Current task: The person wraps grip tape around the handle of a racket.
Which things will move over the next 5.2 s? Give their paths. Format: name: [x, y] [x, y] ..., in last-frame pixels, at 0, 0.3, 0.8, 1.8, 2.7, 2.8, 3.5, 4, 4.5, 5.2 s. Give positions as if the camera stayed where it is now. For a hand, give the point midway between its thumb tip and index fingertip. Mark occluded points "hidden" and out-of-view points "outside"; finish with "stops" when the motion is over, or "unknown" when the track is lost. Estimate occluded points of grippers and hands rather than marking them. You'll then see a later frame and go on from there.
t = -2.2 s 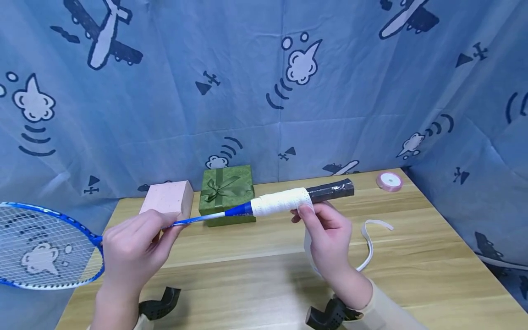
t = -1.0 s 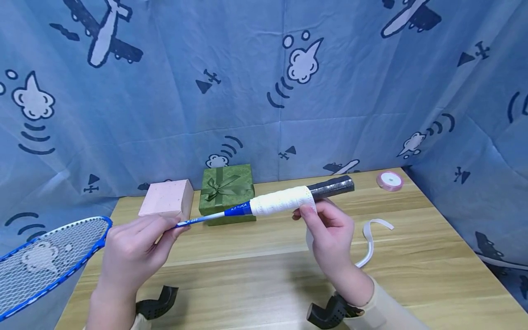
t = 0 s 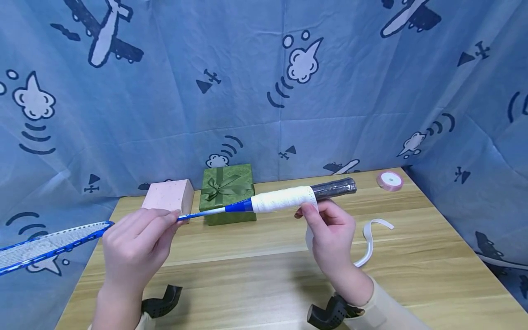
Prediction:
white grip tape: [304, 200] [305, 198] [305, 198] [303, 196] [303, 195] [303, 195] [310, 191] stops
left hand: [187, 217] [190, 221] [194, 223] [189, 220] [178, 213] [174, 213] [170, 211] stops
right hand: [312, 209] [311, 207] [313, 207] [310, 207] [312, 204] [313, 204] [322, 199] stops

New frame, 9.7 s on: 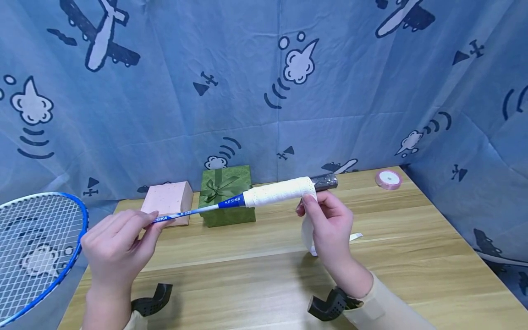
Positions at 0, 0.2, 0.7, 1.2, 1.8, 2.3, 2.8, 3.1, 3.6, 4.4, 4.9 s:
left hand: [168, 219] [168, 220] [175, 217] [170, 209] [172, 213] [171, 214] [172, 212] [177, 216] [177, 220] stops

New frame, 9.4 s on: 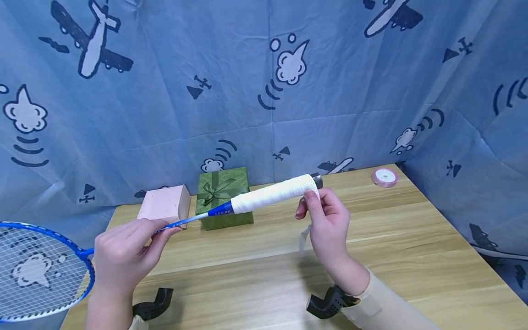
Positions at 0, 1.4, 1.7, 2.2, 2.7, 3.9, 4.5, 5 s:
white grip tape: [285, 190] [283, 190] [283, 189] [285, 191] [280, 188] [278, 189] [277, 187] [275, 182]

